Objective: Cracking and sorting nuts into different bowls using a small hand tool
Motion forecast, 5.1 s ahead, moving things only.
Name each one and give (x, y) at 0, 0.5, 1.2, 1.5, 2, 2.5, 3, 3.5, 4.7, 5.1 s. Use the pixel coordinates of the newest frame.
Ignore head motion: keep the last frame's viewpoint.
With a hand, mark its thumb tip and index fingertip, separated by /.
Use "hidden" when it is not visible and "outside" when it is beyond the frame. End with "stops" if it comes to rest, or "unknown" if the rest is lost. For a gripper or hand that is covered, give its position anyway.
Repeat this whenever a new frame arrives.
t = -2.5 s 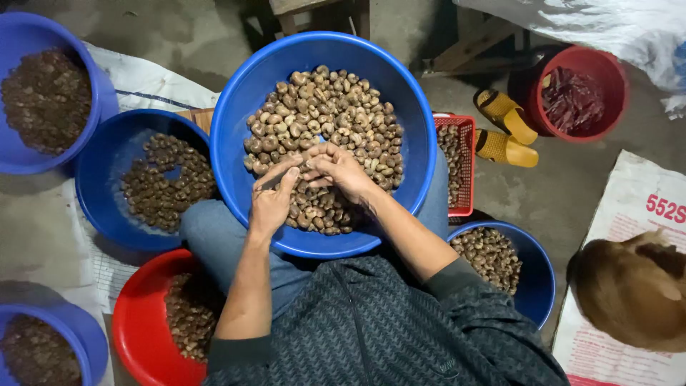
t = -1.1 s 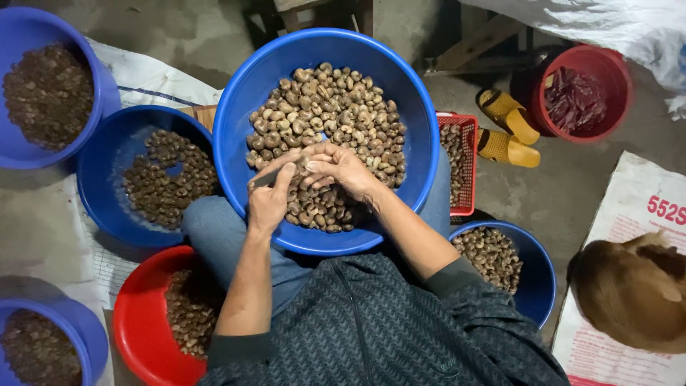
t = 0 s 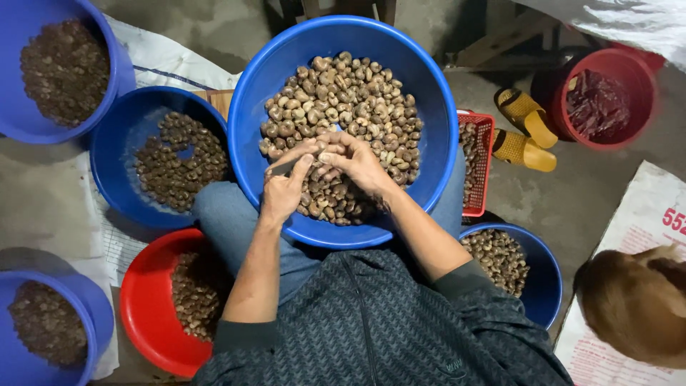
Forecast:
brown cashew nut: (317, 158) (317, 157) (318, 156) (318, 155) (320, 155) (319, 155) (340, 141) hidden hidden hidden
left hand: (310, 154)/(317, 148) (309, 155)/(316, 150) (307, 156)/(313, 150) (304, 154)/(312, 150) (309, 156)/(317, 150) (308, 155)/(317, 150) (296, 149)/(302, 144) (306, 148)/(311, 143) (309, 154)/(314, 149) (315, 157)/(322, 150)
right hand: (325, 155)/(321, 136) (326, 155)/(322, 138) (327, 155)/(321, 139) (327, 156)/(321, 140) (328, 152)/(321, 139) (327, 152)/(321, 137) (338, 148)/(337, 132) (500, 218)/(495, 231) (333, 162)/(332, 152) (332, 154)/(327, 146)

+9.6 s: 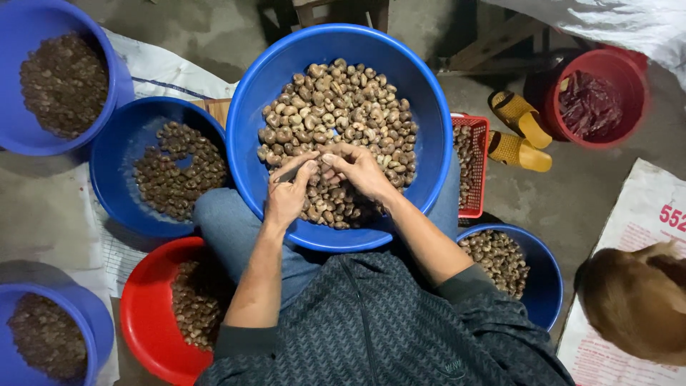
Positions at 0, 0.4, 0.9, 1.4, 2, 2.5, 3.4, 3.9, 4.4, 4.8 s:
right hand: (328, 156)/(323, 151) (328, 160)/(329, 157) (454, 155)/(464, 146) (522, 247)/(507, 248) (345, 170)/(340, 165) (325, 167)/(327, 155) (331, 169)/(329, 159) (329, 167)/(328, 161) (330, 168)/(328, 159) (333, 162)/(327, 150)

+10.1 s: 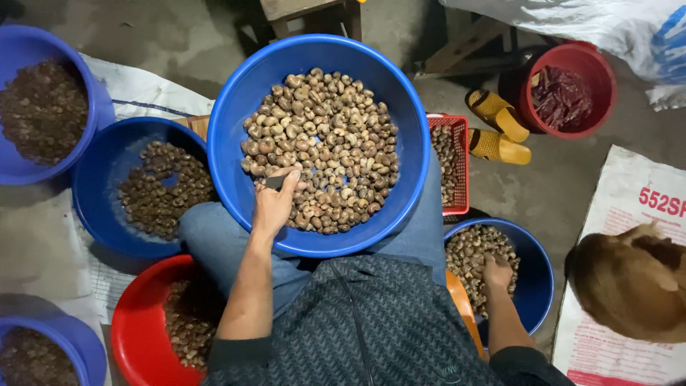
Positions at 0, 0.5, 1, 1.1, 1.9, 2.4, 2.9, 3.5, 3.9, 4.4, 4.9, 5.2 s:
small dark knife: (275, 182) (274, 184) (277, 183) (278, 184) (268, 185) (264, 184) (265, 186) (255, 185) stops
left hand: (296, 174)/(299, 170) (294, 174)/(297, 171) (295, 176)/(301, 171) (296, 177)/(300, 173) (289, 169)/(297, 166) (285, 169)/(291, 163) (286, 170)/(291, 164) (276, 169)/(285, 159) stops
right hand: (482, 249)/(487, 252) (447, 160)/(454, 145) (327, 195)/(318, 186) (326, 200)/(323, 192) (298, 185)/(298, 180) (300, 170)/(301, 163) (304, 165)/(303, 162) (304, 165)/(305, 159) (304, 166)/(307, 160) (305, 168)/(308, 161) (303, 168)/(302, 159) (304, 165)/(303, 157)

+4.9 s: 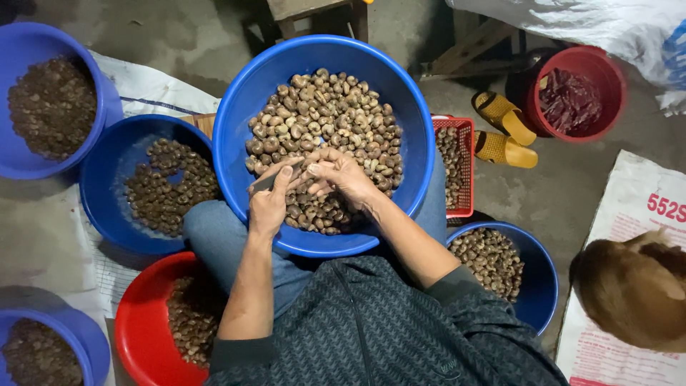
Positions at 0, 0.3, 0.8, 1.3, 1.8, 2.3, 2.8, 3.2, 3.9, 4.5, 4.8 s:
right hand: (312, 168)/(311, 159) (314, 165)/(312, 156) (315, 165)/(313, 157) (314, 166)/(313, 160) (311, 169)/(310, 162) (311, 168)/(310, 161) (312, 168)/(310, 161) (311, 168)/(307, 154) (311, 173)/(305, 152) (312, 174)/(306, 154) (421, 160)/(420, 149)

